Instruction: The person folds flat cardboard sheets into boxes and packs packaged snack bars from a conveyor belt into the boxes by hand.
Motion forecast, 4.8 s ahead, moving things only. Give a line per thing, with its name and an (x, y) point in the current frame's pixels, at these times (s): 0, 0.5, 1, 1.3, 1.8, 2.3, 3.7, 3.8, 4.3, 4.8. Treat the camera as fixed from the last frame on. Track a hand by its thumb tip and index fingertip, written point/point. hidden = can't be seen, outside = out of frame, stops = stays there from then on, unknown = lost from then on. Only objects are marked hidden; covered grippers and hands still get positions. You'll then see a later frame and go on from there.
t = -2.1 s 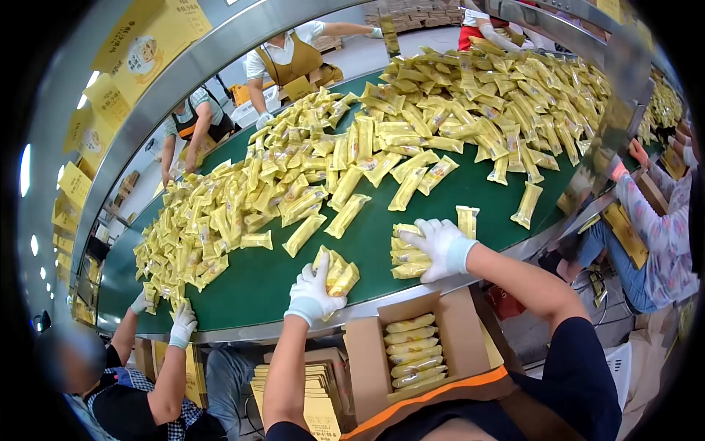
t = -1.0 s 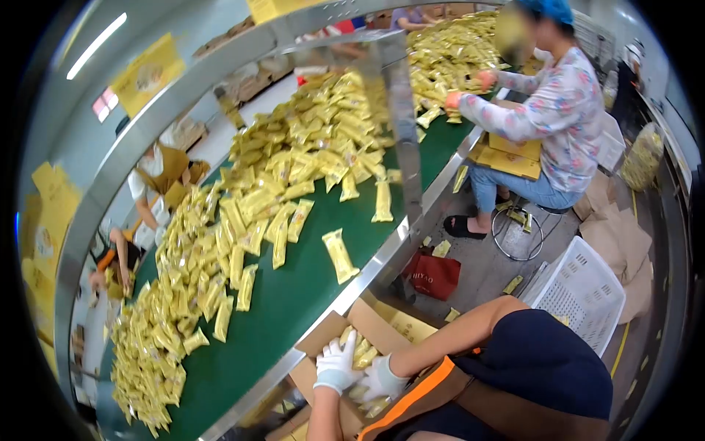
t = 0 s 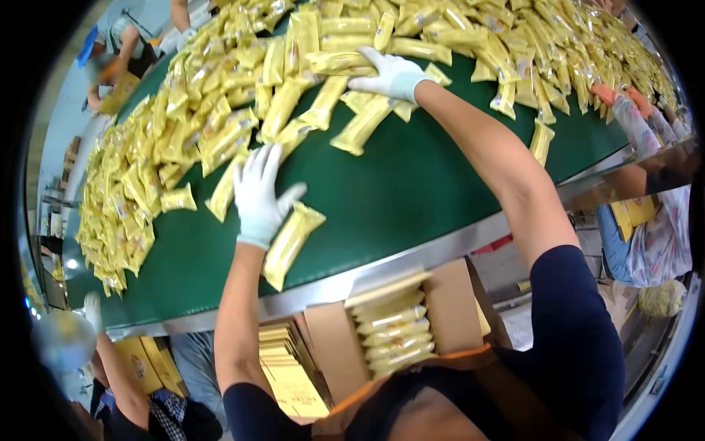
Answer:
open yellow cardboard box: (393, 329) (393, 329) (393, 329) (393, 329) (393, 329) (393, 329) (374, 362) (372, 364) hidden hidden
bunch of yellow snack bars: (286, 141) (262, 199) (296, 239) (275, 236) (287, 236) (289, 249) (375, 364) (375, 364) hidden hidden
bunch of yellow snack bars: hidden (451, 156) (375, 158) (355, 211) (385, 156) (416, 215) (383, 415) (383, 415) hidden hidden
left hand: (300, 185)/(279, 146) (261, 226)/(246, 193) (298, 270)/(278, 231) (275, 263)/(259, 231) (285, 261)/(263, 229) (296, 273)/(268, 236) (315, 344)/(321, 321) (296, 336)/(305, 316) (386, 331)/(376, 307) (355, 314)/(330, 295)
right hand: (351, 86)/(360, 54) (476, 153)/(460, 126) (384, 169)/(389, 141) (366, 219)/(370, 190) (377, 165)/(382, 136) (407, 215)/(403, 150) (438, 377)/(434, 377) (442, 390)/(438, 391) unknown

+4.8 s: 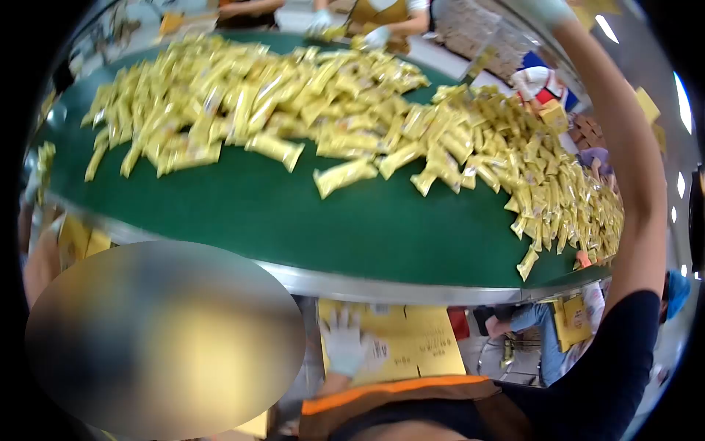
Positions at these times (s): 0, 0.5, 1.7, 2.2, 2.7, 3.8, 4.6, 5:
yellow folding cardboard box: (394, 344) (383, 359) (227, 392) (220, 375) (214, 392) (461, 385) (428, 392) (437, 420)
stack of flat yellow cardboard sheets: (226, 368) (226, 368) (226, 368) (210, 341) (222, 369) (466, 405) (458, 375) (469, 403)
left hand: (368, 333)/(349, 310) (338, 364)/(327, 344) (213, 420)/(205, 413) (212, 402)/(221, 396) (204, 412)/(215, 402) (426, 436)/(433, 411) (297, 327)/(328, 314) (279, 396)/(327, 374)
right hand: (489, 6)/outside (450, 338)/(447, 330) (271, 362)/(270, 346) (244, 350)/(253, 329) (238, 375)/(238, 352) (562, 399)/(572, 357) (549, 375)/(522, 355) (530, 387)/(517, 373)

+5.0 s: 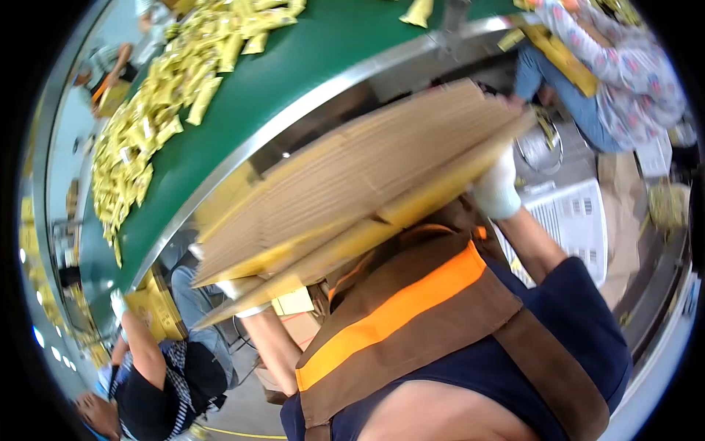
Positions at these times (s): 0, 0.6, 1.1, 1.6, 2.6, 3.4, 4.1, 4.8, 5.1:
yellow folding cardboard box: (374, 229) (330, 192) (338, 220) (323, 250) (333, 181) (351, 184) (346, 174) (333, 173) (288, 139)
stack of flat yellow cardboard sheets: (352, 187) (341, 153) (326, 157) (323, 179) (333, 144) (348, 181) (333, 168) (324, 216) (324, 216)
left hand: (200, 266)/(226, 231) (225, 221)/(234, 199) (230, 202)/(247, 197) (211, 198)/(231, 196) (250, 230)/(263, 208) (271, 194)/(282, 185) (258, 199)/(249, 185) (237, 181)/(236, 164) (125, 193)/(143, 140)
right hand: (493, 132)/(464, 121) (429, 112)/(413, 119) (497, 239)/(500, 243) (487, 244)/(488, 247) (421, 142)/(423, 115) (392, 113)/(383, 110) (396, 127)/(400, 86) (356, 88)/(373, 78) (274, 128)/(294, 117)

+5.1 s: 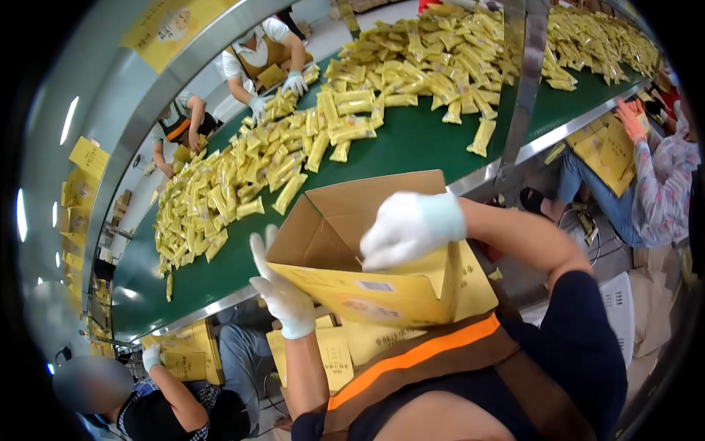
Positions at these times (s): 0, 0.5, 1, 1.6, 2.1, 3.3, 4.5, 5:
yellow folding cardboard box: (369, 254) (385, 286) (389, 288) (397, 268) (378, 282) stops
bunch of yellow snack bars: hidden hidden hidden hidden hidden hidden (300, 192) (326, 204)
left hand: (246, 280)/(257, 234) (356, 355)/(402, 324) (373, 288)/(360, 242) (364, 306)/(360, 292) (358, 290)/(350, 262) (271, 209)/(263, 203) (307, 199)/(294, 185) (327, 215)/(320, 196)
right hand: (383, 270)/(394, 260) (401, 275)/(386, 249) (418, 273)/(408, 262) (410, 313)/(389, 287) (397, 291)/(399, 276) (431, 88)/(437, 89) (386, 137)/(384, 127) (392, 144)/(410, 143)

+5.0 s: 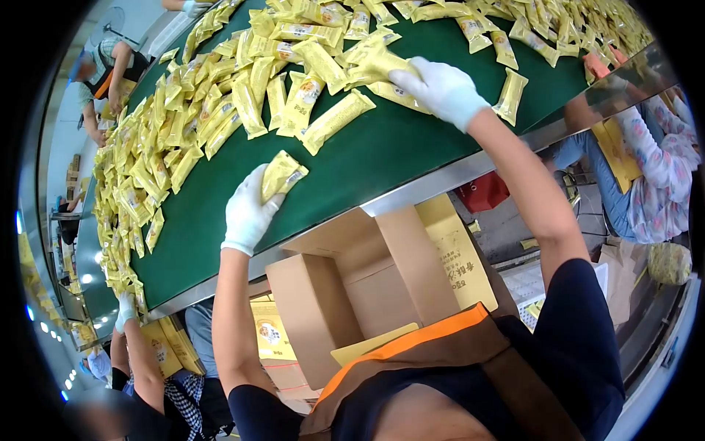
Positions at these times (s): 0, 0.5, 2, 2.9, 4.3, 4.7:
bunch of yellow snack bars: (280, 179) (292, 189) (300, 161) (301, 167) (375, 258) (370, 263)
bunch of yellow snack bars: (383, 66) (419, 131) (415, 86) (435, 121) hidden (389, 312)
left hand: (283, 197)/(270, 168) (293, 212)/(273, 176) (311, 188)/(281, 123) (311, 199)/(277, 139) (379, 274)/(385, 247) (221, 169)/(188, 159)
right hand: (389, 90)/(413, 88) (426, 150)/(428, 115) (419, 102)/(413, 74) (449, 148)/(429, 92) (406, 337)/(398, 326) (462, 9)/(465, 10)

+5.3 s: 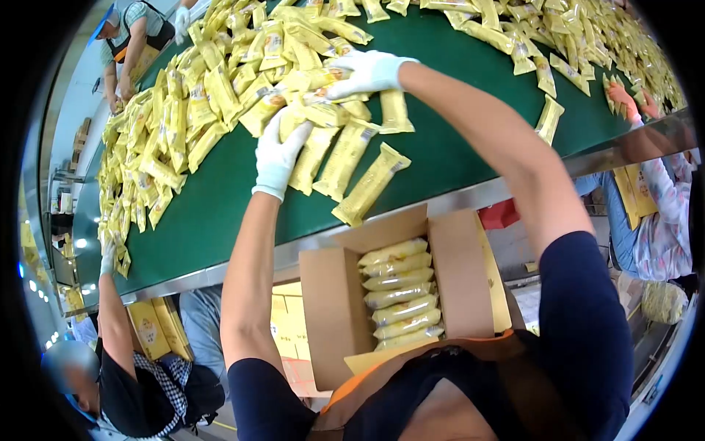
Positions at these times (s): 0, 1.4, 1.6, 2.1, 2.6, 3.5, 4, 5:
bunch of yellow snack bars: (303, 138) (344, 177) (338, 185) (350, 192) (345, 176) (249, 204) (362, 130) (359, 161)
bunch of yellow snack bars: (317, 82) (444, 146) (441, 98) (402, 108) (455, 147) (340, 128) (484, 131) (490, 149)
left hand: (306, 129)/(290, 113) (343, 194)/(336, 150) (332, 195)/(340, 165) (346, 215)/(344, 169) (347, 203)/(341, 158) (264, 212)/(234, 167) (377, 146)/(347, 90) (361, 191)/(344, 118)
right hand: (331, 101)/(336, 67) (442, 169)/(444, 131) (435, 116)/(438, 101) (385, 115)/(392, 87) (447, 158)/(456, 127) (309, 113)/(350, 93) (476, 153)/(477, 105) (497, 176)/(488, 107)

